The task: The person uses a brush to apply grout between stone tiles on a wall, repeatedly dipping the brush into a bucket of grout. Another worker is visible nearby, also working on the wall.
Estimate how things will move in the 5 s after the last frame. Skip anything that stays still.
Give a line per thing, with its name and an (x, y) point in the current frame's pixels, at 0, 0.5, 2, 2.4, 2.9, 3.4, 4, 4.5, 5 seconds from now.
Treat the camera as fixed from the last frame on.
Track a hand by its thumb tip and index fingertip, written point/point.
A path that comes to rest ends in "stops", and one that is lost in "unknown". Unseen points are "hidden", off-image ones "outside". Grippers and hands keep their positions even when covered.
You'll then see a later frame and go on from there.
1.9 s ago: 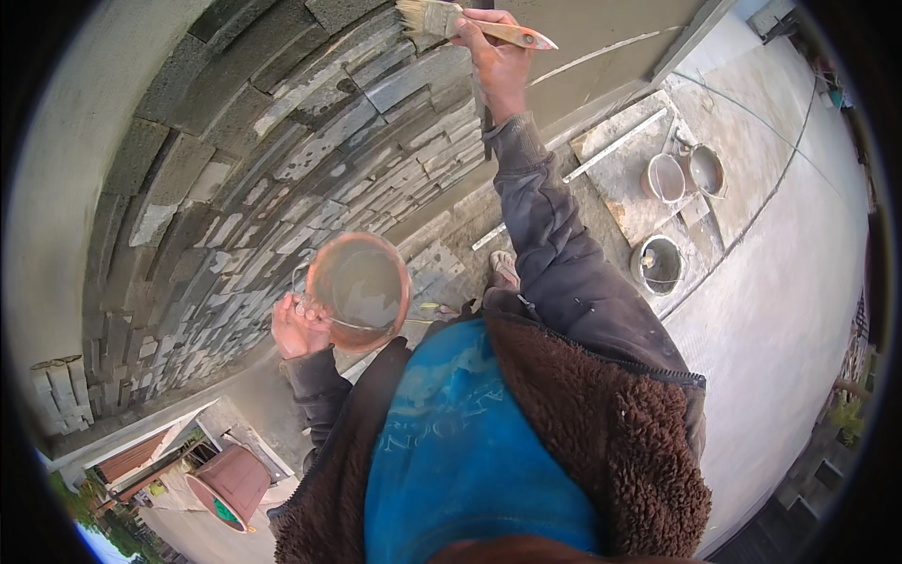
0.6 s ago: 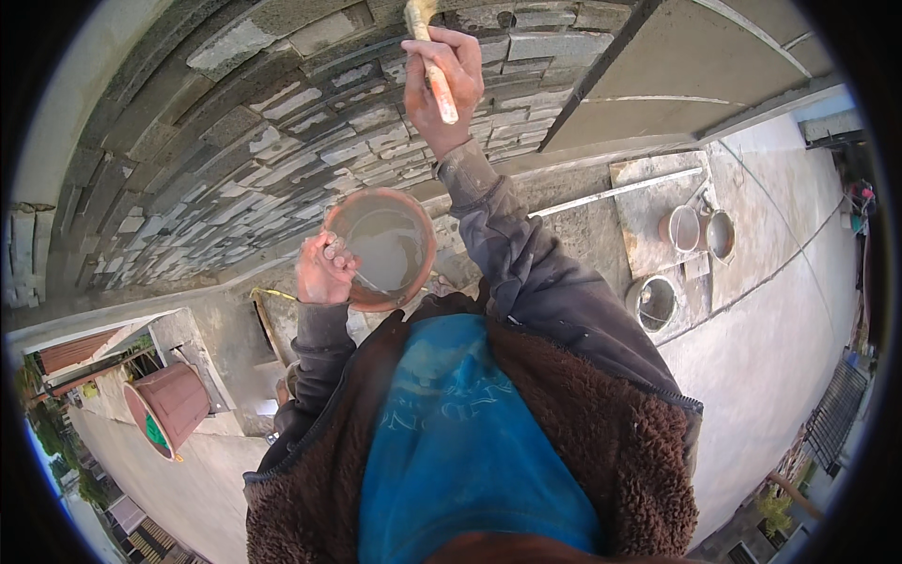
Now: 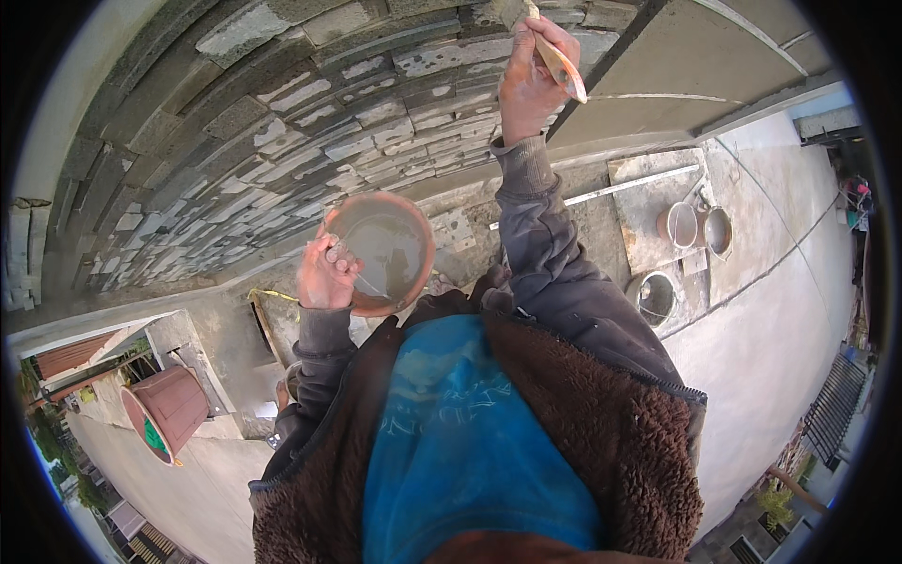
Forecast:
wooden-handled paintbrush: (550, 49) (396, 242) (415, 59) (409, 76) (360, 79) (363, 81) (394, 243) (401, 247) (364, 106)
small orange bucket of grout: (376, 254) (380, 236) (362, 249) (367, 248) (368, 255) (360, 259) (371, 241) (372, 233) (376, 240)
left hand: (319, 237)/(329, 241) (320, 221)/(332, 227) (305, 241)/(313, 244) (309, 240)/(318, 246) (314, 249)/(323, 256) (309, 253)/(319, 255) (327, 229)/(338, 231) (344, 213)/(346, 220) (326, 231)/(336, 235)
right hand: (511, 32)/(518, 26) (396, 247)/(384, 237) (427, 54)/(422, 50) (398, 81)/(391, 79) (347, 95)/(345, 93) (349, 106)/(342, 99) (392, 255)/(387, 242) (412, 268)/(396, 256) (378, 132)/(361, 123)

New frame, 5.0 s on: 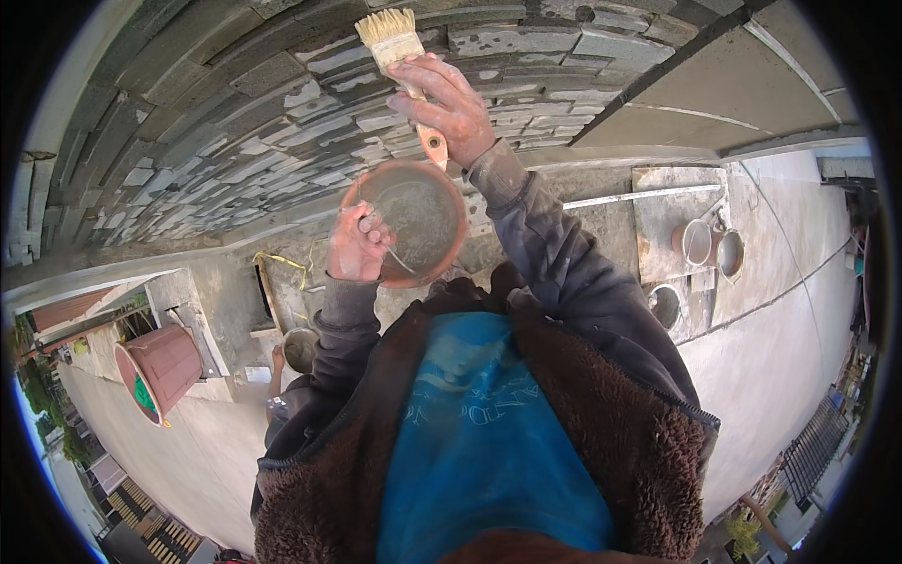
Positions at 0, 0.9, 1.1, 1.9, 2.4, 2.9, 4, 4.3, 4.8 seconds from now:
wooden-handled paintbrush: (410, 82) (433, 51) (449, 59) (511, 52) (604, 51) (467, 197) (671, 71) (647, 56) (483, 66)
small orange bucket of grout: (404, 223) (395, 240) (392, 240) (402, 240) (428, 234) (461, 224) (528, 192) (512, 205) (459, 227)
left hand: (352, 208)/(362, 213) (331, 235)/(343, 240) (332, 233)/(341, 239) (337, 229)/(348, 234) (358, 220)/(370, 227) (396, 201)/(409, 207) (468, 170)/(471, 179) (446, 189)/(455, 200) (396, 218)/(410, 221)
right hand: (421, 111)/(406, 99) (424, 48)/(423, 34) (423, 56)/(426, 39) (484, 60)/(487, 48) (587, 51)/(588, 45) (469, 202)/(460, 190) (652, 61)/(658, 59) (620, 51)/(630, 43) (469, 66)/(469, 52)

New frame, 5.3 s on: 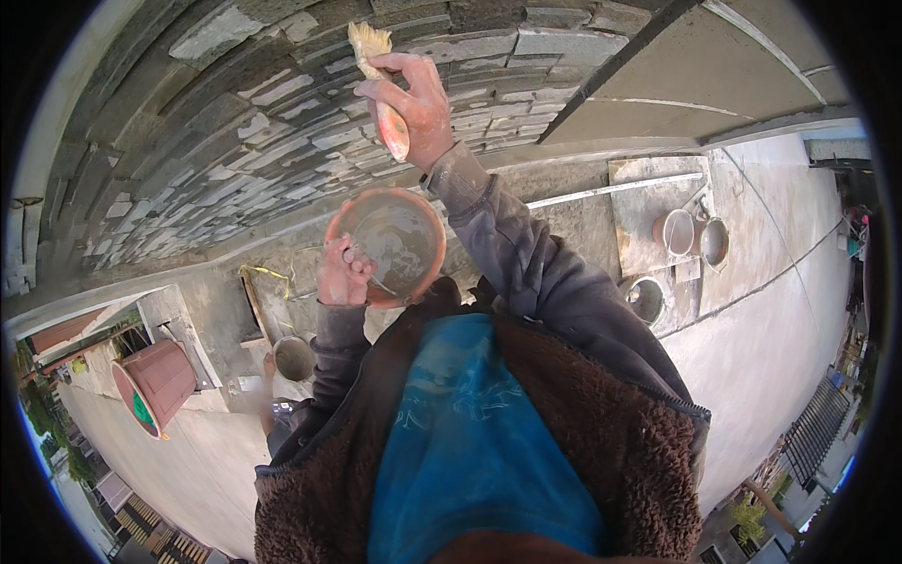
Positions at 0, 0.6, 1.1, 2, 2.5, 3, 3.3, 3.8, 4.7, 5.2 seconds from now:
wooden-handled paintbrush: (381, 87) (483, 65) (410, 75) (589, 59) (573, 77) (524, 89) (330, 149) (323, 124) (231, 179) (218, 169)
small orange bucket of grout: (386, 247) (371, 259) (366, 260) (383, 252) (391, 245) (380, 262) (364, 269) (342, 294) (335, 303) (334, 306)
left hand: (334, 242)/(343, 246) (328, 251)/(332, 257) (314, 255)/(323, 260) (319, 243)/(328, 250) (318, 241)/(330, 249) (318, 262)/(332, 264) (315, 279)/(324, 277) (323, 303)/(324, 304) stops
right hand: (391, 95)/(386, 89) (465, 82)/(457, 65) (405, 81)/(403, 76) (559, 49)/(573, 47) (566, 76)/(574, 75) (507, 86)/(507, 82) (338, 155)/(330, 150) (311, 147)/(298, 137) (227, 194)/(213, 197) (222, 191)/(209, 185)

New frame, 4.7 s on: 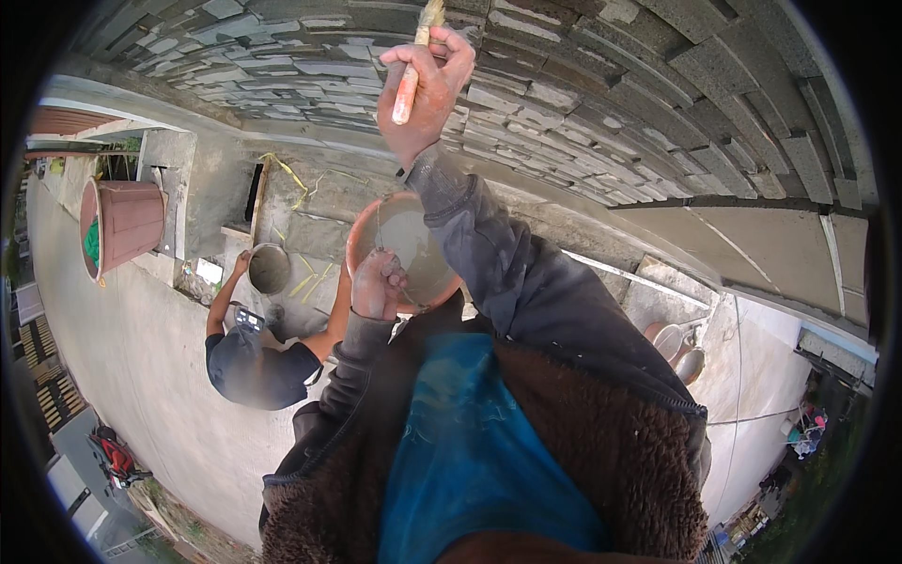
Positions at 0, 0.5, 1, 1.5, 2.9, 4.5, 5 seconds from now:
wooden-handled paintbrush: (417, 59) (398, 38) (498, 106) (460, 244) (525, 198) (440, 93) (461, 223)
small orange bucket of grout: (406, 251) (404, 254) (424, 246) (432, 235) (439, 230) (386, 221) (412, 209)
left hand: (383, 252)/(385, 254) (389, 250)/(391, 250) (408, 237)/(407, 236) (435, 219)/(435, 216) (437, 215)/(439, 213) (385, 229)/(387, 228) (417, 212)/(415, 211)
right hand: (396, 70)/(384, 60) (378, 63)/(379, 45) (475, 118)/(483, 99) (453, 253)/(449, 230) (495, 204)/(490, 180) (433, 105)/(422, 83) (456, 225)/(455, 209)

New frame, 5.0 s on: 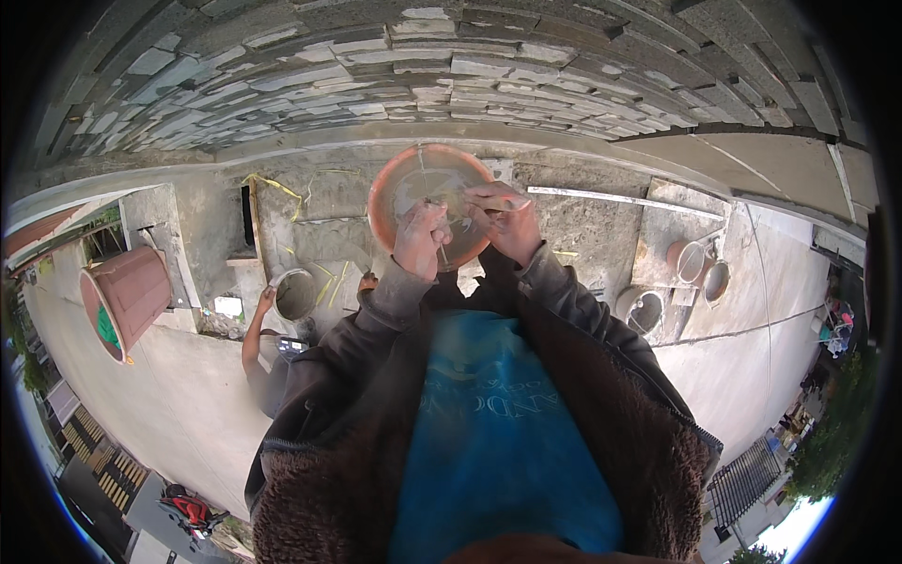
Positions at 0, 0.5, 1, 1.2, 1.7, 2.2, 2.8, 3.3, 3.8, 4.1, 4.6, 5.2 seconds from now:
wooden-handled paintbrush: (482, 206) (487, 229) (508, 229) (527, 218) (396, 84) (571, 110) (523, 101) (515, 187) (501, 222) (529, 221) (624, 119) (646, 142)
small orange bucket of grout: (431, 207) (464, 206) (487, 209) (490, 209) (445, 220) (434, 219) (450, 223) (468, 222) (528, 209) (541, 206) (551, 208) (543, 219)
left hand: (437, 210)/(434, 209) (469, 210)/(466, 203) (474, 205)/(469, 203) (473, 204)/(468, 203) (441, 229)/(437, 226) (420, 231)/(415, 227) (428, 232)/(422, 229) (441, 222)/(436, 221) (486, 200)/(487, 203) (511, 186)/(509, 193) (514, 197)/(510, 203) (497, 208)/(500, 217)
right hand: (477, 208)/(472, 193) (482, 234)/(471, 213) (502, 234)/(497, 216) (518, 222)/(517, 200) (398, 101)/(384, 75) (542, 120)/(545, 96) (519, 110)/(515, 93) (507, 192)/(506, 174) (500, 237)/(495, 214) (523, 236)/(520, 217) (620, 133)/(621, 111) (637, 148)/(646, 134)

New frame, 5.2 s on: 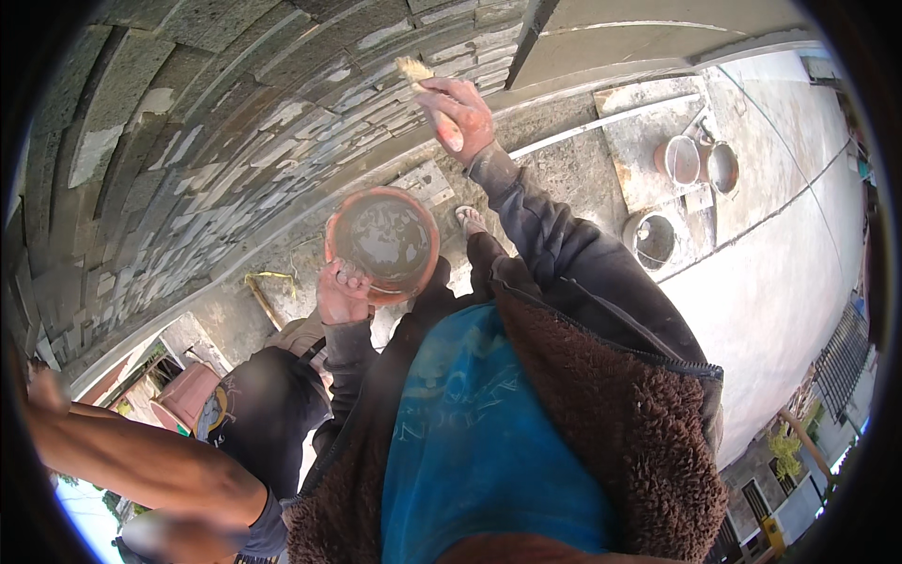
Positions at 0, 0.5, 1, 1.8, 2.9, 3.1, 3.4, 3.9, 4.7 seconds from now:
wooden-handled paintbrush: (431, 103) (546, 57) (500, 46) (533, 51) outside (506, 16) (560, 39) (380, 229) (372, 252)
small orange bucket of grout: (382, 245) (385, 245) (387, 241) (392, 248) (383, 254) (381, 243) (368, 261) (364, 273) (362, 330)
left hand: (327, 265)/(333, 270) (328, 264)/(338, 268) (323, 266)/(333, 269) (330, 259)/(339, 263) (313, 255)/(322, 259) (342, 245)/(345, 250) (355, 246)/(357, 248) (344, 253)/(350, 249) (352, 327)/(355, 324)
right hand: (430, 115)/(418, 99) (530, 69)/(523, 48) (501, 53)/(500, 46) (521, 56)/(522, 43) outside (510, 17)/(509, 9) (547, 43)/(554, 33) (379, 228)/(372, 224) (368, 266)/(364, 264)

